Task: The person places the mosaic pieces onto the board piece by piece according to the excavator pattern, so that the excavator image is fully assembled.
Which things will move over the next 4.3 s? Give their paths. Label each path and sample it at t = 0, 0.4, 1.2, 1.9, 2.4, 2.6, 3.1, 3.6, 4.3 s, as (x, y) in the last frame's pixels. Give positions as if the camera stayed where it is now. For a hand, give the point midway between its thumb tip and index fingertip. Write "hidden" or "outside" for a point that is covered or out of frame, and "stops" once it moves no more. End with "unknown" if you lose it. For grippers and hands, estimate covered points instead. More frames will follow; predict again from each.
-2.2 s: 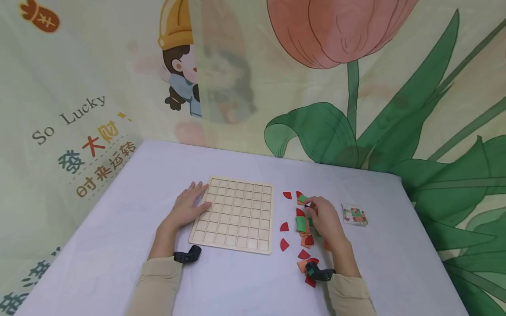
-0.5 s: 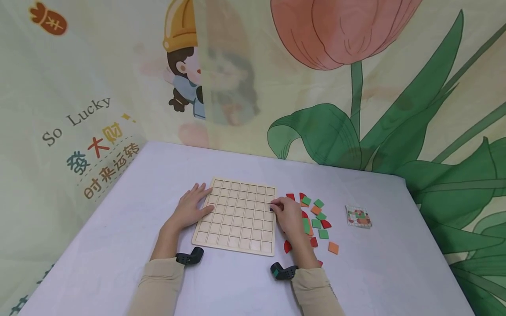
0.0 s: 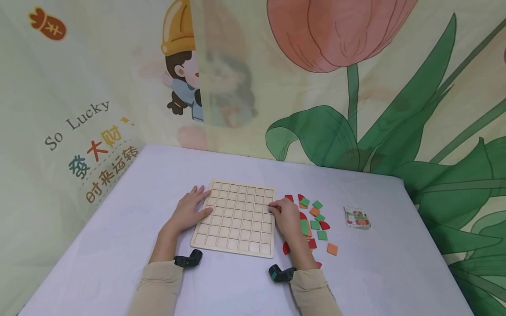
right hand: (267, 207) (268, 207) (267, 207) (291, 200) (304, 202) (305, 202) (308, 202) (290, 203) (306, 205)

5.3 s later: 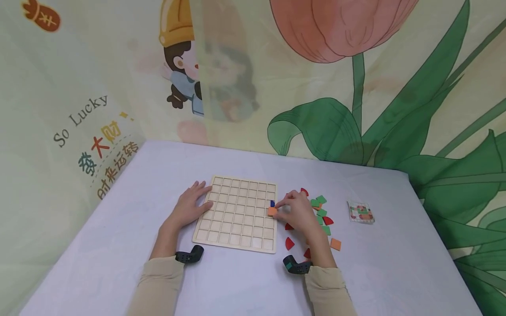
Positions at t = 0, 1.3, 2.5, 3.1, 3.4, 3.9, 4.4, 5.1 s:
green square tile: (315, 203) (315, 203) (315, 203) (312, 202) (310, 200) (310, 199) (266, 200) (260, 202)
right hand: (273, 213) (277, 210) (299, 199) (315, 202) (315, 201) (311, 199) (266, 201) (262, 202)

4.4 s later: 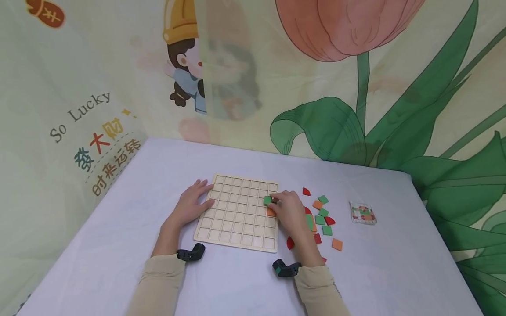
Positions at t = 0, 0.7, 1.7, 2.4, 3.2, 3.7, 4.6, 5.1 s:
green square tile: (323, 199) (323, 199) (323, 199) (323, 199) (261, 209) stops
green square tile: (310, 222) (310, 222) (310, 222) (310, 222) (310, 222) (310, 222) (306, 218) (298, 215)
right hand: (267, 201) (264, 202) (317, 205) (324, 199) (260, 207) (261, 210) (301, 221) (294, 218)

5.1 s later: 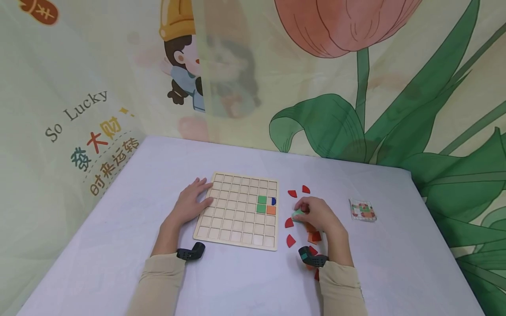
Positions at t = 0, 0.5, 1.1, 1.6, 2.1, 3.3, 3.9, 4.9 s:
green square tile: (297, 213) (297, 214) (267, 201) (251, 205) stops
green square tile: (304, 215) (304, 215) (304, 215) (304, 215) (304, 215) (294, 210) (243, 199) (241, 206)
right hand: (293, 216) (292, 216) (269, 200) (248, 202) (249, 207) (291, 210) (243, 198) (240, 204)

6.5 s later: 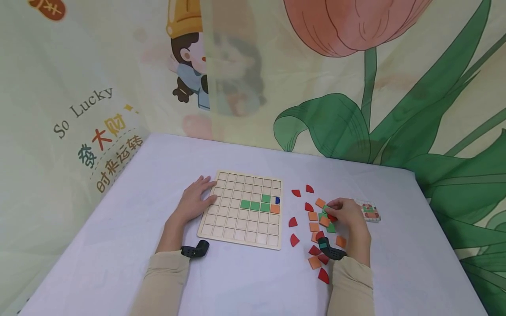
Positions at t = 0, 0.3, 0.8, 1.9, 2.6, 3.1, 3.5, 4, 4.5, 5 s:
green square tile: (326, 211) (326, 209) (277, 190) (247, 196) stops
red quarter-circle tile: (296, 192) (296, 192) (296, 192) (296, 192) (296, 192) (296, 192) (296, 192) (295, 191) (278, 187) (257, 197)
right hand: (327, 210) (327, 208) (278, 189) (245, 195) (275, 190) (305, 191) (304, 192) (292, 193) (273, 185) (256, 195)

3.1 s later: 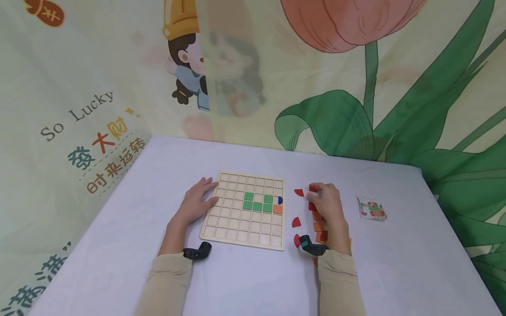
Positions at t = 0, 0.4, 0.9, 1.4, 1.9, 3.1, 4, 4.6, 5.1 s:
red quarter-circle tile: (299, 192) (299, 192) (297, 191) (279, 186) (259, 198) stops
orange square tile: (323, 202) (323, 202) (323, 202) (323, 202) (323, 202) (323, 202) (323, 200) (310, 197) (301, 199)
right hand: (308, 190) (306, 191) (294, 193) (275, 185) (257, 195) (271, 190) (319, 198) (306, 195) (300, 197)

